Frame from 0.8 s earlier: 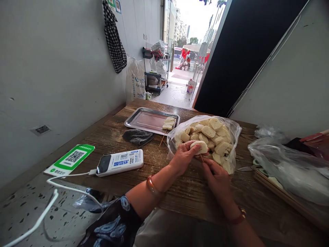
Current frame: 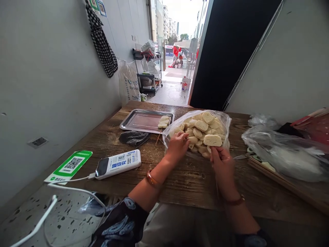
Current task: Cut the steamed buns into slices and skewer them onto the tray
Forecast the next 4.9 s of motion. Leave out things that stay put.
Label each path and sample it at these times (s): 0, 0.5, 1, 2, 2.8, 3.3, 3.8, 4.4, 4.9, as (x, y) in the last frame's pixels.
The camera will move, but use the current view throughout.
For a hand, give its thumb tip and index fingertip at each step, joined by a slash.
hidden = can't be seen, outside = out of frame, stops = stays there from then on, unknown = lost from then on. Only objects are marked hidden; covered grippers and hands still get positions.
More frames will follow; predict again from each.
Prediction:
steamed bun slice: (212, 140) (213, 140) (214, 140) (211, 141) (189, 152) (191, 150) stops
steamed bun slice: hidden hidden hidden (185, 139) (177, 133) (181, 132) (180, 132) (183, 133) (187, 135)
steamed bun slice: (193, 140) (191, 140) (189, 153) stops
thin bamboo skewer: (214, 163) (215, 163) (216, 163) (214, 164) (198, 161) (199, 160) stops
left hand: (189, 141)/(190, 137) (186, 144)/(189, 140) (182, 139)/(187, 137) (183, 140)/(185, 138) (180, 131)/(172, 129) (183, 132)/(180, 130) (183, 132)/(178, 129) (187, 134)/(180, 131) (191, 136)/(184, 133)
right hand: (211, 147)/(209, 150) (212, 146)/(209, 149) (213, 146)/(210, 150) (211, 147)/(208, 151) (193, 160)/(191, 162) (195, 157)/(194, 159) (195, 158)/(193, 160) (195, 157)/(193, 160) (195, 155)/(194, 159)

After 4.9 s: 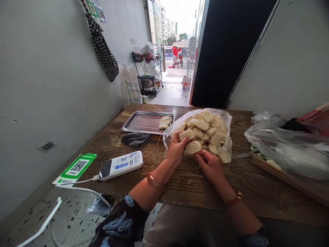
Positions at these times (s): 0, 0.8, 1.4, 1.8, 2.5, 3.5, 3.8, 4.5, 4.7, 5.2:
steamed bun slice: (193, 148) (194, 149) (200, 151) (201, 152) (195, 147) (204, 141) (195, 147) (192, 150) stops
steamed bun slice: (187, 135) (188, 138) (194, 140) (195, 141) (190, 137) (200, 131) (188, 138) (185, 142) stops
steamed bun slice: hidden hidden hidden hidden hidden (183, 133) (174, 130) (175, 129) (177, 129) (181, 130)
thin bamboo skewer: (200, 157) (200, 157) (204, 159) (205, 160) (199, 155) (207, 151) (200, 155) stops
left hand: (191, 136)/(185, 133) (188, 135)/(192, 133) (192, 138)/(198, 136) (194, 140)/(200, 137) (190, 135)/(194, 134) (189, 138)/(184, 135) (178, 129)/(172, 127) (175, 128)/(174, 127) (177, 128)/(175, 128) (181, 131)/(181, 129)
right hand: (196, 154)/(195, 159) (197, 156)/(196, 161) (200, 157)/(204, 167) (199, 156)/(203, 166) (198, 155)/(194, 156) (206, 149)/(202, 149) (199, 155)/(196, 155) (197, 158)/(193, 158) stops

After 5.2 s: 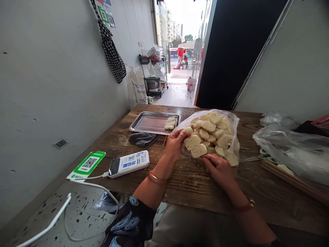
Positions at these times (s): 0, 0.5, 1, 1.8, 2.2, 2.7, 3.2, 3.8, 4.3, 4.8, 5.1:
steamed bun slice: (199, 150) (199, 150) (199, 150) (197, 151) (195, 133) (160, 120) (160, 125) stops
steamed bun slice: (192, 142) (194, 142) (193, 141) (193, 143) (191, 125) (159, 117) (161, 121) stops
steamed bun slice: (187, 131) (191, 133) (190, 133) (189, 136) (189, 118) (159, 115) (162, 118) stops
thin bamboo skewer: (205, 158) (204, 157) (204, 157) (202, 158) (199, 142) (165, 125) (159, 134) stops
left hand: (188, 131)/(187, 130) (191, 134)/(190, 134) (186, 129)/(189, 130) (189, 133)/(190, 135) (179, 129)/(187, 131) unknown
right hand: (203, 158)/(199, 159) (203, 158)/(200, 159) (203, 157)/(199, 159) (200, 160)/(198, 160) (197, 145)/(197, 146) (158, 124)/(160, 123) (164, 125)/(165, 125) (261, 161)/(256, 158) (250, 173)/(249, 177) stops

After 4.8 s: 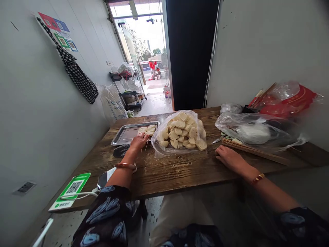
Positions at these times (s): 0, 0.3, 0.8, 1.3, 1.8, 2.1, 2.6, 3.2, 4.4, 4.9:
steamed bun slice: hidden (180, 124) (180, 124) (181, 125) (175, 134) (171, 135) (171, 133) (172, 134) (175, 134) (173, 136)
thin bamboo skewer: hidden hidden hidden hidden (187, 144) (177, 140) (177, 139) (178, 140) (181, 142) (181, 144)
left hand: (148, 134)/(148, 133) (163, 132)/(165, 132) (177, 126)/(176, 121) (179, 129)/(179, 124) (177, 134)/(176, 133) (173, 133)/(172, 131) (172, 132)/(172, 132) (173, 133)/(173, 132) (177, 134)/(177, 131) (174, 132)/(179, 133)
right hand: (218, 155)/(218, 157) (217, 154)/(218, 158) (218, 157)/(219, 160) (219, 157)/(218, 160) (193, 145)/(189, 146) (181, 143)/(175, 140) (180, 144)/(175, 142) (181, 143)/(176, 141) (181, 142)/(179, 144) (182, 144)/(180, 147)

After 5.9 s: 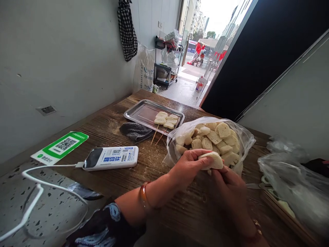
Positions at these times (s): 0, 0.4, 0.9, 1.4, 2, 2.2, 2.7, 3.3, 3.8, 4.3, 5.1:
steamed bun slice: (212, 161) (213, 161) (213, 161) (212, 160) (211, 160) (203, 152) (212, 152) (249, 145) (238, 146) (218, 154) (204, 160)
steamed bun slice: hidden hidden hidden hidden hidden hidden hidden (200, 144) (199, 147) (195, 138) (191, 137)
thin bamboo skewer: (212, 171) (213, 172) (213, 171) (210, 171) (207, 164) (206, 162) (215, 161) (246, 157) (238, 157) (222, 165) (209, 169)
left hand: (218, 158)/(221, 159) (218, 158)/(224, 160) (217, 158)/(223, 158) (217, 156)/(218, 157) (217, 159)/(219, 161) (208, 147)/(211, 150) (205, 145)/(204, 140) (197, 146)/(198, 139) (197, 149)/(198, 144) (200, 140)/(193, 128) (197, 136)/(193, 136)
right hand: (213, 168)/(210, 171) (214, 170)/(210, 172) (212, 168)/(210, 170) (211, 173)/(206, 176) (209, 168)/(206, 176) (206, 167)/(200, 165) (216, 161)/(210, 158) (248, 157)/(241, 153) (240, 157)/(231, 152) (224, 166)/(215, 162) (210, 171)/(205, 167)

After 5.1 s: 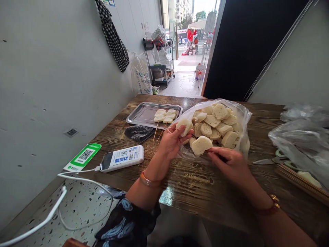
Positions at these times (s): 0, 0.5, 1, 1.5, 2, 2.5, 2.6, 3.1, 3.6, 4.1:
steamed bun slice: (202, 145) (202, 145) (202, 146) (202, 145) (202, 145) (207, 148) (208, 147) (208, 148) (209, 149) (201, 144)
steamed bun slice: (184, 126) (185, 127) (186, 128) (190, 129) (191, 131) (193, 135) (194, 136) (196, 137) (197, 139) (192, 133)
left hand: (188, 124)/(186, 124) (190, 124)/(187, 124) (192, 127)/(188, 124) (197, 130)/(192, 126) (185, 123)/(188, 120) (195, 133)/(200, 128) (196, 134)/(201, 128) (198, 135)/(206, 133) (201, 137)/(208, 136) (192, 128)/(200, 129)
right hand: (209, 154)/(204, 152) (209, 153)/(205, 151) (210, 153)/(204, 151) (209, 152)/(204, 151) (209, 152)/(205, 152) (210, 155)/(208, 157) (211, 154)/(209, 159) (209, 153)/(209, 160) (209, 153)/(213, 163) (206, 150)/(203, 150)

